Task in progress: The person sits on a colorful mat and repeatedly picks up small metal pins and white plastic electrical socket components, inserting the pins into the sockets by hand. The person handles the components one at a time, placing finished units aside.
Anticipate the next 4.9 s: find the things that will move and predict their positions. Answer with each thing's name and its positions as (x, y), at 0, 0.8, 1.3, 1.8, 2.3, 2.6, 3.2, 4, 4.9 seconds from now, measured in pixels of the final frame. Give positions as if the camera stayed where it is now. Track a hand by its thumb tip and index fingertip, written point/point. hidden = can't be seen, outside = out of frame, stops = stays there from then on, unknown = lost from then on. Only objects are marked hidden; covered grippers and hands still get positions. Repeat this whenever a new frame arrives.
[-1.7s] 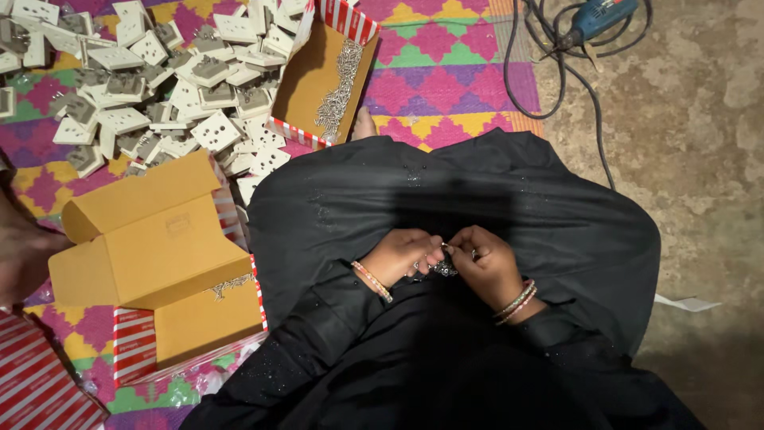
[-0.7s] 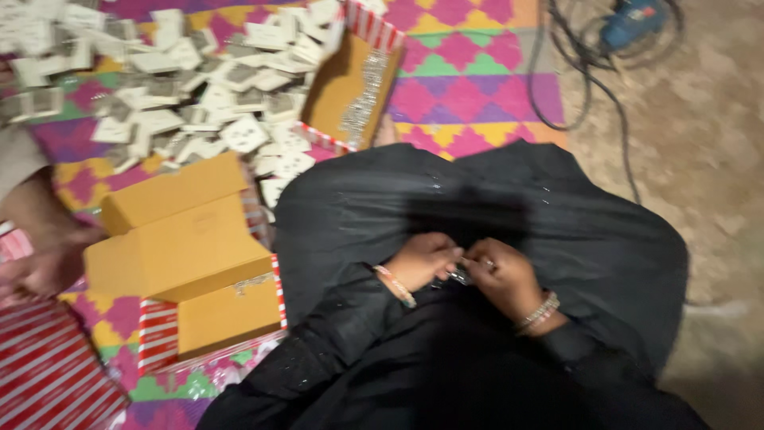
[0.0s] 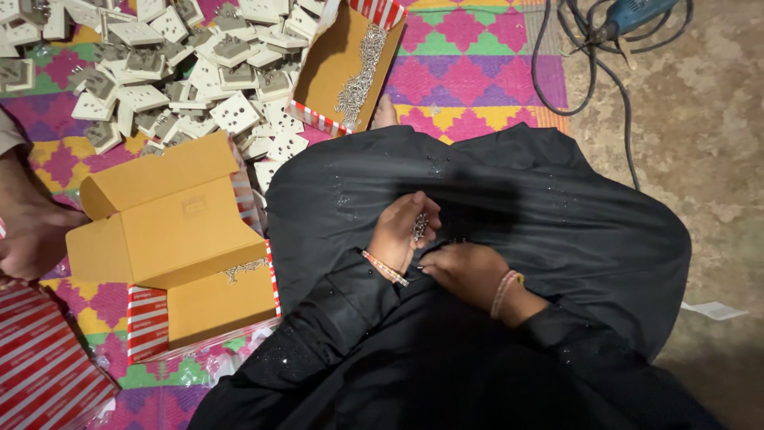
handful of small silver screws: (419, 226) (431, 249) (438, 262) hidden hidden hidden hidden hidden hidden
small bunch of metal terminal pins: (454, 242) (477, 250) (475, 249) (476, 252) (482, 251) (482, 251) (484, 252) (497, 246) (491, 244)
left hand: (416, 194)/(432, 209) (464, 250)/(464, 246) (457, 248)/(457, 249) (458, 243)/(458, 247) (461, 243)/(461, 247) (463, 241)/(461, 248) (467, 236)/(463, 248) (472, 236)/(470, 244) (465, 233)/(468, 237)
right hand: (432, 271)/(431, 265) (468, 249)/(468, 243) (466, 252)/(465, 241) (464, 251)/(466, 246) (468, 247)/(467, 241) (467, 246)/(467, 240) (470, 247)/(472, 243) (474, 243)/(475, 241) (475, 241)/(475, 241)

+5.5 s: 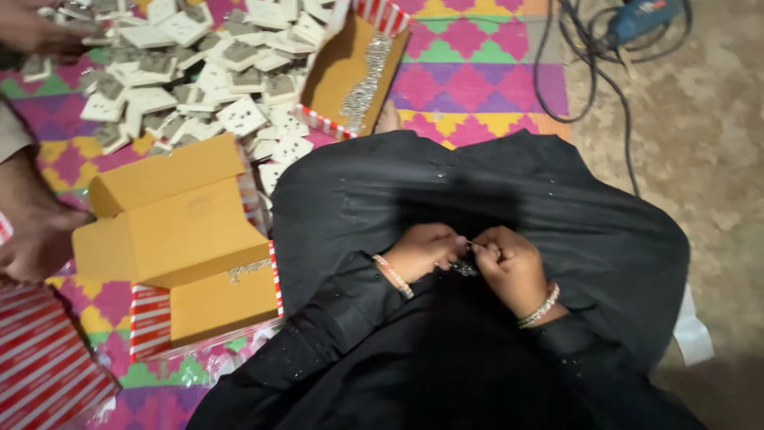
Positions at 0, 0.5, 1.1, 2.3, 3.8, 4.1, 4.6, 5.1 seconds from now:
small bunch of metal terminal pins: (480, 246) (501, 250) hidden (482, 259) stops
right hand: (481, 248)/(483, 247) (498, 243)/(492, 240) (459, 260)/(461, 256) (467, 253)/(469, 252) (472, 249)/(477, 249) (471, 250)/(476, 250) stops

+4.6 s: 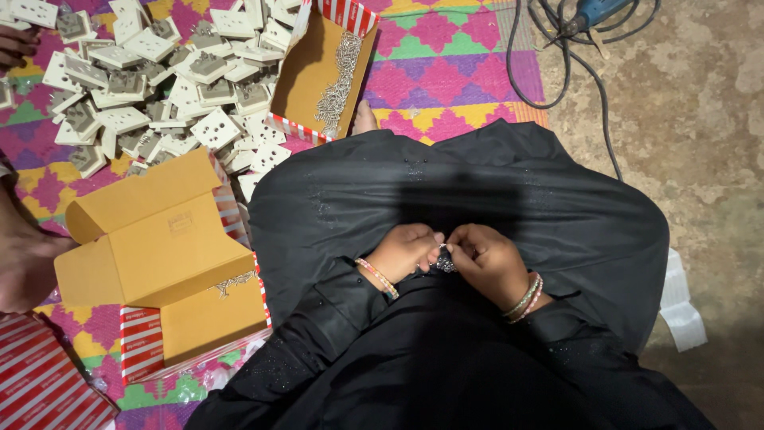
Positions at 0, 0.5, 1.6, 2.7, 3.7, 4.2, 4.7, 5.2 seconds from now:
left hand: (441, 235)/(437, 251) (444, 241)/(438, 251) (440, 230)/(451, 243) (440, 243)/(442, 246) stops
right hand: (453, 246)/(455, 244) (453, 248)/(455, 245) (437, 259)/(442, 257) (445, 248)/(446, 242) (448, 247)/(449, 243) stops

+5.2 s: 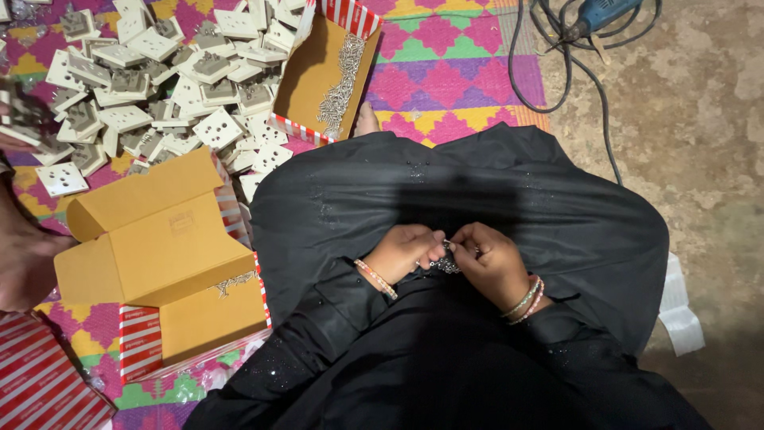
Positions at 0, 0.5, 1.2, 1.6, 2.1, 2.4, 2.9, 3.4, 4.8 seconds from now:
left hand: (438, 233)/(439, 248) (437, 233)/(440, 245) (435, 231)/(439, 243) (436, 232)/(446, 233) (442, 236)/(454, 237) (433, 222)/(441, 249) stops
right hand: (453, 247)/(456, 245) (453, 248)/(456, 245) (478, 243)/(473, 240) (450, 245)/(446, 248) (441, 262)/(440, 269) (448, 249)/(444, 248) (451, 247)/(448, 245) stops

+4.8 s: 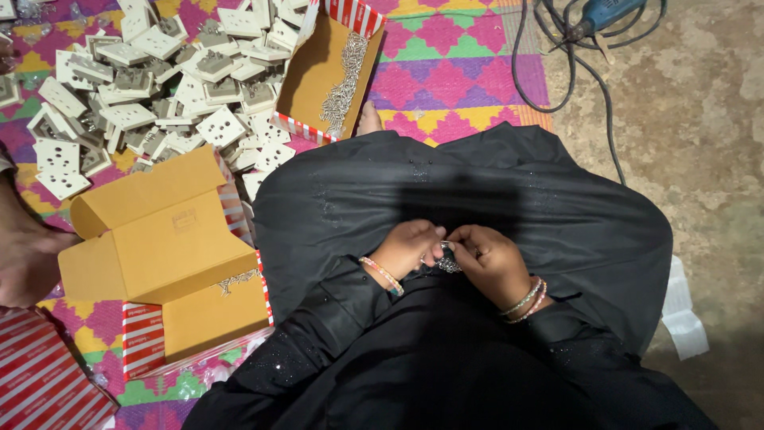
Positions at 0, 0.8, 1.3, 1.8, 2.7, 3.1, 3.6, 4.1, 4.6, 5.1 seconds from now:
handful of small silver screws: (423, 260) hidden hidden hidden (431, 246) (435, 252) (427, 262) stops
left hand: (441, 237)/(440, 247) (442, 235)/(443, 246) (443, 235)/(441, 250) (443, 236)/(438, 248) (424, 211)/(449, 224) (433, 221)/(452, 230) (446, 245)/(445, 243) (442, 237)/(440, 247) stops

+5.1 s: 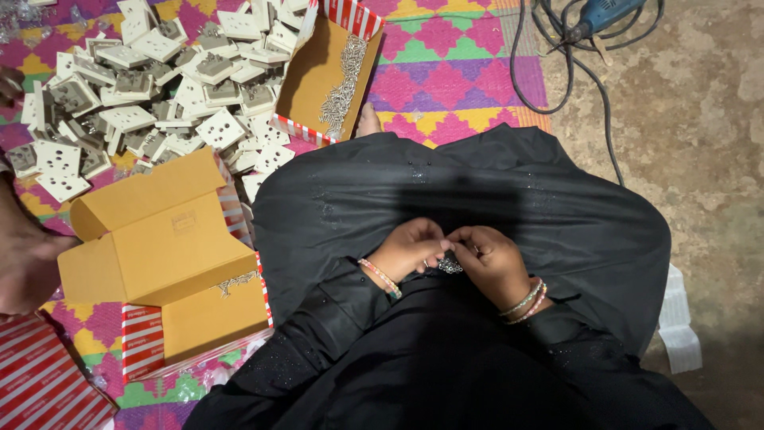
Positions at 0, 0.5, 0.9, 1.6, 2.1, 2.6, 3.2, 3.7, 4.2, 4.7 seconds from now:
handful of small silver screws: (425, 263) (421, 259) (422, 261) (423, 254) (444, 257) hidden hidden hidden hidden (440, 265)
small bunch of metal terminal pins: (472, 247) (476, 247) (478, 246) (483, 245) (470, 238) (335, 234) hidden hidden hidden hidden
left hand: (443, 238)/(440, 245) (436, 231)/(443, 240) (439, 231)/(443, 244) (433, 222)/(443, 231) (451, 234)/(455, 243) (440, 227)/(445, 235) (426, 223)/(431, 228) (454, 215)/(458, 218) (457, 234)/(460, 234) (453, 241)/(457, 241)
right hand: (452, 245)/(453, 239) (456, 241)/(455, 236) (456, 242)/(458, 237) (471, 236)/(468, 233) (482, 227)/(469, 214) (336, 219)/(317, 217) (182, 307)/(175, 291) (343, 258)/(322, 252) (573, 263)/(558, 250) (595, 236)/(590, 224)

